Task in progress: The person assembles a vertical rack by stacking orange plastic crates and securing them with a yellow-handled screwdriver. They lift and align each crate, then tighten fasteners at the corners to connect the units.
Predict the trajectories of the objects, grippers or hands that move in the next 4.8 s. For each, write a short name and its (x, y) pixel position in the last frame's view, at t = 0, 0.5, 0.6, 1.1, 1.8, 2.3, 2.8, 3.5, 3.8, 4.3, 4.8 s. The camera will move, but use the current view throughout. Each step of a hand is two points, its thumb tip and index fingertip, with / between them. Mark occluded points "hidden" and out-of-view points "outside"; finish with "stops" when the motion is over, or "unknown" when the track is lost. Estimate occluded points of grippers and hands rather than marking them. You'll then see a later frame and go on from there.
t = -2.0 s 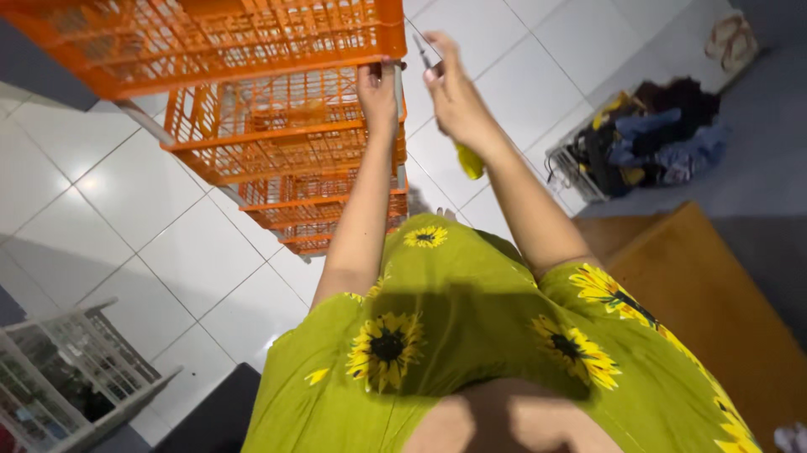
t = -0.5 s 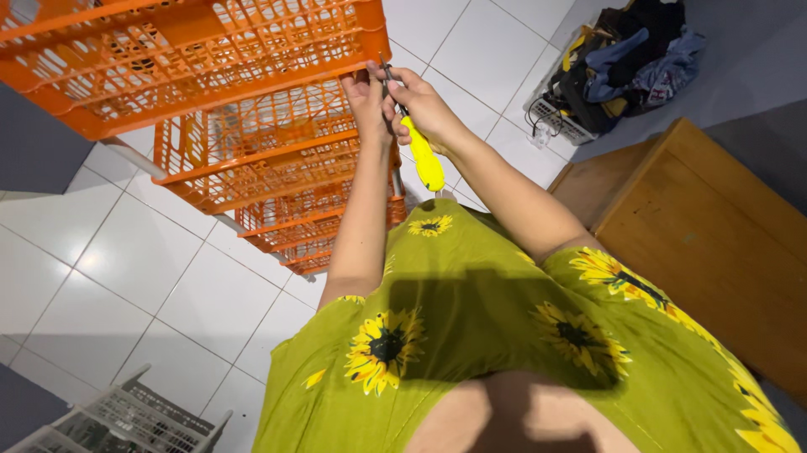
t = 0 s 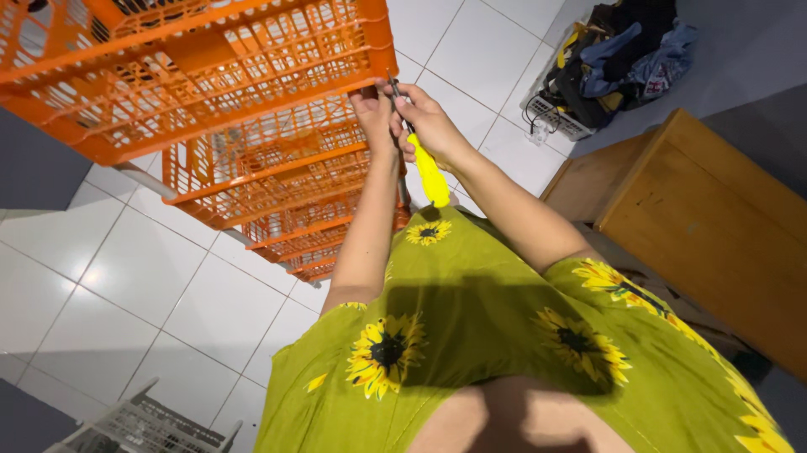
yellow-handled screwdriver: (421, 154) (419, 154) (421, 152) (425, 151) (423, 155) (395, 164) (433, 164) (443, 182) (433, 222) (433, 188) (427, 174)
left hand: (384, 85)/(371, 80) (383, 88)/(371, 83) (383, 88)/(371, 83) (379, 93)/(371, 85) (384, 95)/(370, 86) (389, 101)/(382, 93) (403, 103)/(398, 105) (402, 112)/(412, 114) (396, 107)/(404, 112) (390, 107)/(402, 115) (390, 112)/(400, 123)
right hand: (399, 100)/(385, 91) (396, 100)/(381, 92) (397, 99)/(381, 93) (400, 99)/(382, 97) (403, 102)/(386, 100) (397, 103)/(385, 95) (415, 110)/(399, 103) (422, 134)/(415, 149) (418, 194)/(409, 186) (419, 190)/(417, 156) (416, 170)/(411, 137)

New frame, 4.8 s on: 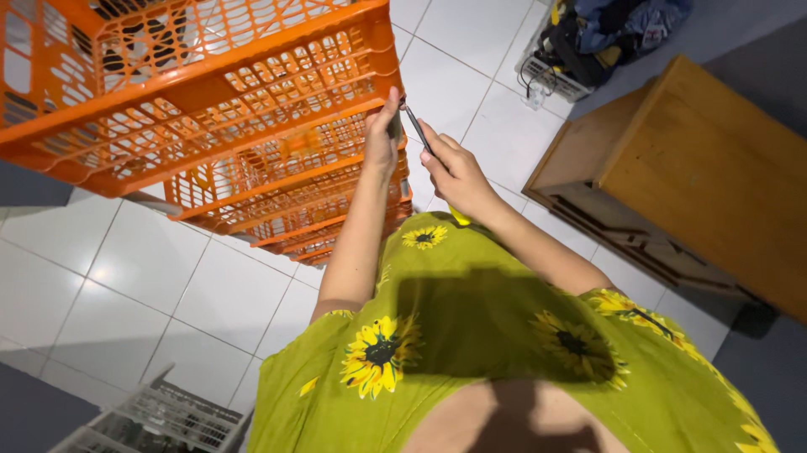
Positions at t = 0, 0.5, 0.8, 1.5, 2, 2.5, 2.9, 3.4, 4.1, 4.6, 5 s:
yellow-handled screwdriver: (434, 160) (434, 157) (432, 159) (452, 155) (444, 171) (437, 199) (432, 198) (433, 189) (445, 205) (456, 200) (464, 192)
orange plastic crate rack: (246, 123) (246, 120) (242, 132) (234, 164) (236, 158) (229, 152) (230, 143) (233, 136) (243, 137) (256, 157) (255, 149)
left hand: (390, 93)/(402, 104) (384, 95)/(396, 112) (386, 99)/(398, 117) (394, 132)/(398, 162) (407, 133)/(415, 145) (404, 139)/(409, 132) (405, 141)/(410, 137) (409, 148)/(411, 143) (413, 150)/(413, 140) (425, 152)/(432, 142) (430, 151)/(428, 141)
right hand: (423, 156)/(414, 121) (421, 154)/(411, 121) (422, 155)/(413, 120) (440, 173)/(434, 145) (436, 181)/(431, 157) (435, 181)/(413, 174) (426, 188)/(415, 176) (428, 189)/(422, 173) (438, 185)/(427, 173) (451, 173)/(442, 184) (463, 214)/(474, 192)

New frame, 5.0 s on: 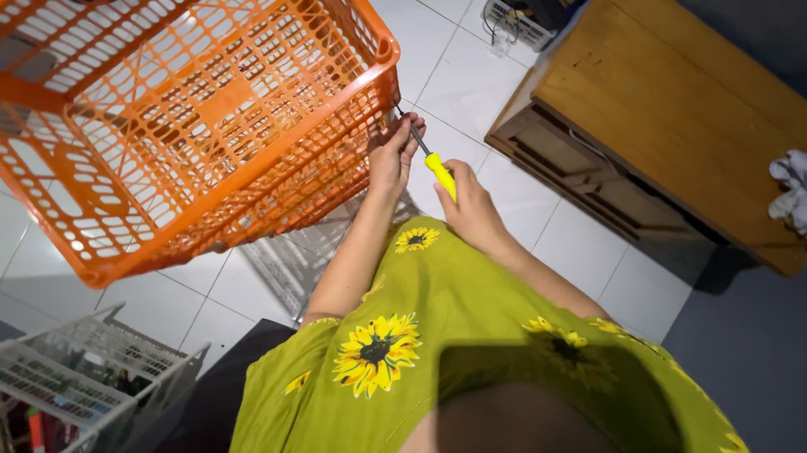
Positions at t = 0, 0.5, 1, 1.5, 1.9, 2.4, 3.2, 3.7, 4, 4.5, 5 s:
yellow-handled screwdriver: (435, 164) (437, 160) (434, 158) (437, 155) (438, 159) (438, 162) (433, 161) (433, 150) (434, 147) (429, 142) (429, 153)
left hand: (404, 124)/(403, 114) (397, 118)/(392, 135) (400, 114)/(397, 110) (399, 115)/(390, 106) (397, 124)/(395, 114) (394, 130)/(388, 118) (390, 121)/(397, 129) (390, 120)/(397, 126) (390, 114)/(392, 134) (393, 115)/(400, 121) (404, 125)/(404, 117)
right hand: (435, 187)/(445, 164) (443, 171)/(440, 165) (437, 172)/(442, 169) (430, 168)/(447, 163) (437, 165)/(428, 167) (430, 170)/(432, 162) (419, 168)/(422, 156) (422, 155)/(430, 148) (432, 145)/(412, 153) (423, 143)/(419, 135) (434, 130)/(430, 149)

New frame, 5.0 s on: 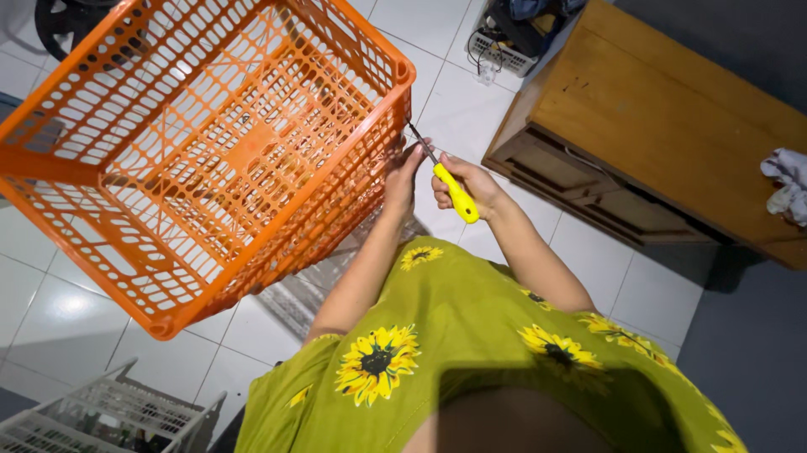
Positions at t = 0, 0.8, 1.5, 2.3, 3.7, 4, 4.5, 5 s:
yellow-handled screwdriver: (444, 175) (442, 159) (447, 162) (453, 159) (452, 162) (455, 149) (453, 158) (451, 150)
left hand: (415, 149)/(413, 139) (414, 139)/(398, 134) (402, 126)/(395, 126) (401, 126)/(396, 128) (398, 122)/(394, 131) stops
right hand: (447, 152)/(444, 171) (442, 173)/(450, 161) (450, 159)/(446, 170) (454, 153)/(447, 163) (452, 149)/(437, 164) (444, 154)/(463, 139) (451, 140)/(436, 162) (449, 154)/(449, 154)

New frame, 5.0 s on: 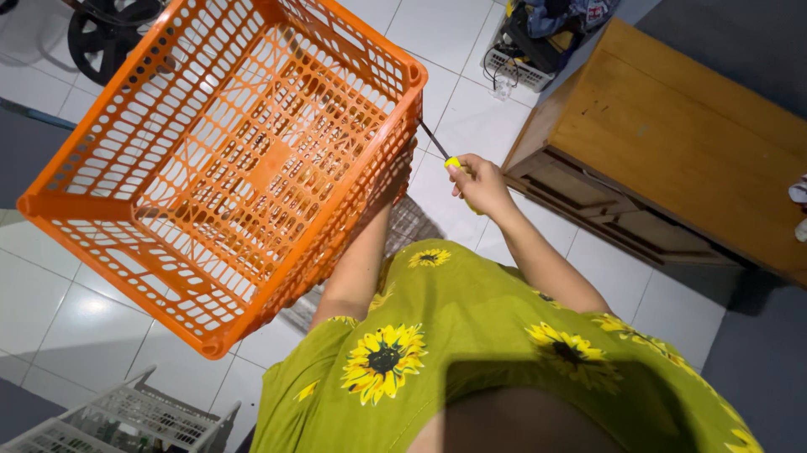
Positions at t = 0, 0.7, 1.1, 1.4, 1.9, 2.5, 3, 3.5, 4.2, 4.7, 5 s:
yellow-handled screwdriver: (453, 165) (453, 169) (450, 160) (456, 172) (455, 163) (446, 149) (440, 162) (448, 164) (494, 200) (494, 193) (507, 184)
orange plastic crate rack: (252, 167) (248, 173) (250, 173) (252, 173) (251, 170) (259, 169) (243, 188) (296, 252) (288, 153) stops
left hand: (400, 139)/(397, 151) (399, 138)/(397, 153) (396, 138)/(395, 154) (396, 140)/(395, 156) (396, 142)/(395, 160) (399, 143)/(399, 163) (389, 138)/(392, 162) (391, 147)/(401, 173) (448, 163)/(458, 162) (469, 150)/(477, 154) (472, 143)/(481, 146)
right hand: (450, 168)/(451, 168) (448, 161)/(440, 173) (447, 162)/(445, 169) (456, 152)/(438, 176) (453, 145)/(439, 162) (440, 143)/(445, 156) (426, 144)/(430, 157) (415, 140)/(427, 153) (469, 169)/(471, 183) (493, 193)/(488, 190) (506, 183)/(501, 183)

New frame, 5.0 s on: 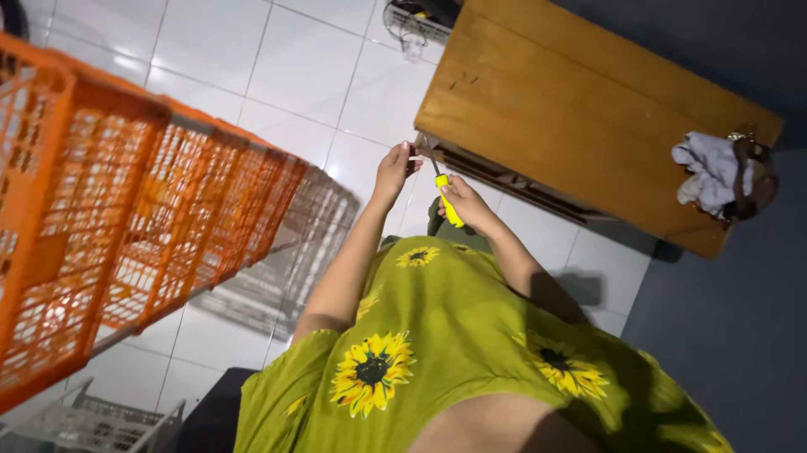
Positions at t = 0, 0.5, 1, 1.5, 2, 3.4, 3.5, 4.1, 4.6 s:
yellow-handled screwdriver: (445, 189) (452, 184) (473, 200) (473, 180) (485, 201) (327, 369) (317, 362) (166, 334) (113, 196)
orange plastic crate rack: (120, 214) (120, 214) (120, 214) (120, 214) (120, 214) (120, 214) (120, 214) (130, 260) (65, 236)
small dark screw: (451, 86) (451, 86) (407, 153) (511, 281) outside outside outside hidden hidden
left hand: (407, 146)/(417, 148) (409, 152)/(406, 148) (408, 154)/(407, 155) (421, 143)/(426, 142) (426, 183)/(430, 174) (259, 370)/(260, 353) (252, 363)/(252, 346) (172, 322)/(136, 331) (134, 302)/(104, 293)
right hand: (443, 189)/(439, 187) (451, 187)/(449, 189) (470, 202)/(471, 202) (473, 189)/(474, 180) (489, 212)/(486, 195) (329, 382)/(320, 367) (318, 378)/(309, 361) (170, 353)/(167, 336) (118, 206)/(110, 206)

